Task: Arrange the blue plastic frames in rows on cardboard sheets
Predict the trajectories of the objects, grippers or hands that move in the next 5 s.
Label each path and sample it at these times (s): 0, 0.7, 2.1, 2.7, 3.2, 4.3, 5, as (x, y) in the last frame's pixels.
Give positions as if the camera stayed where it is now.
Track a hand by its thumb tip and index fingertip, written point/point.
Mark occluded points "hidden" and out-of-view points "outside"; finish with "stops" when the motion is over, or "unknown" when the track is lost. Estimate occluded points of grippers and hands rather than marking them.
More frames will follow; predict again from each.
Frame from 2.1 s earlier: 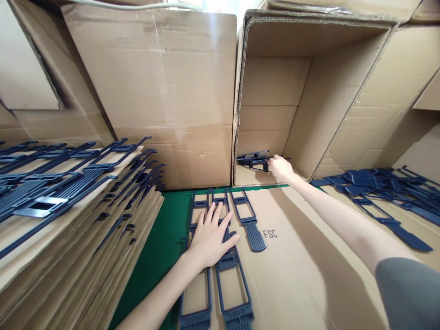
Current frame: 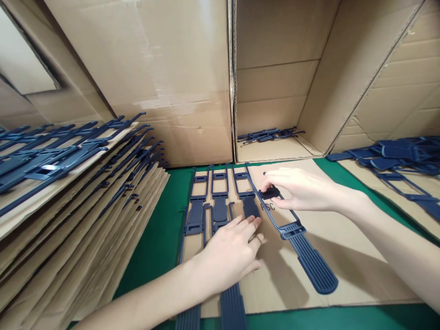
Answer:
blue plastic frame with ribbed paddle: (291, 229) (276, 271) (266, 267) (264, 265) (264, 266) stops
blue plastic frame with ribbed paddle: (190, 259) (190, 259) (190, 259) (192, 268) (192, 270) stops
left hand: (260, 265)/(263, 237) (263, 315)/(256, 320) (213, 258)/(222, 228) (205, 202)/(206, 206) (206, 202)/(209, 206) (210, 205)/(215, 204) (239, 221)/(239, 200)
right hand: (278, 196)/(267, 196) (266, 230)/(259, 233) (257, 229)/(257, 228) (256, 229)/(255, 226) (257, 228)/(257, 227) (259, 228)/(258, 228) (265, 231)/(261, 230)

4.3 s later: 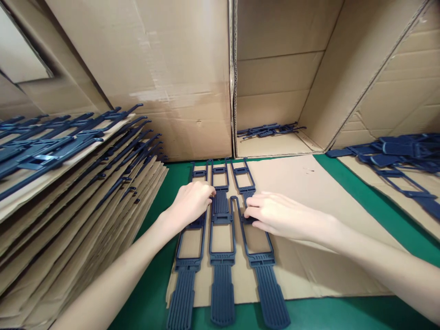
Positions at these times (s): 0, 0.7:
left hand: (208, 199)/(213, 198) (236, 215)/(236, 195)

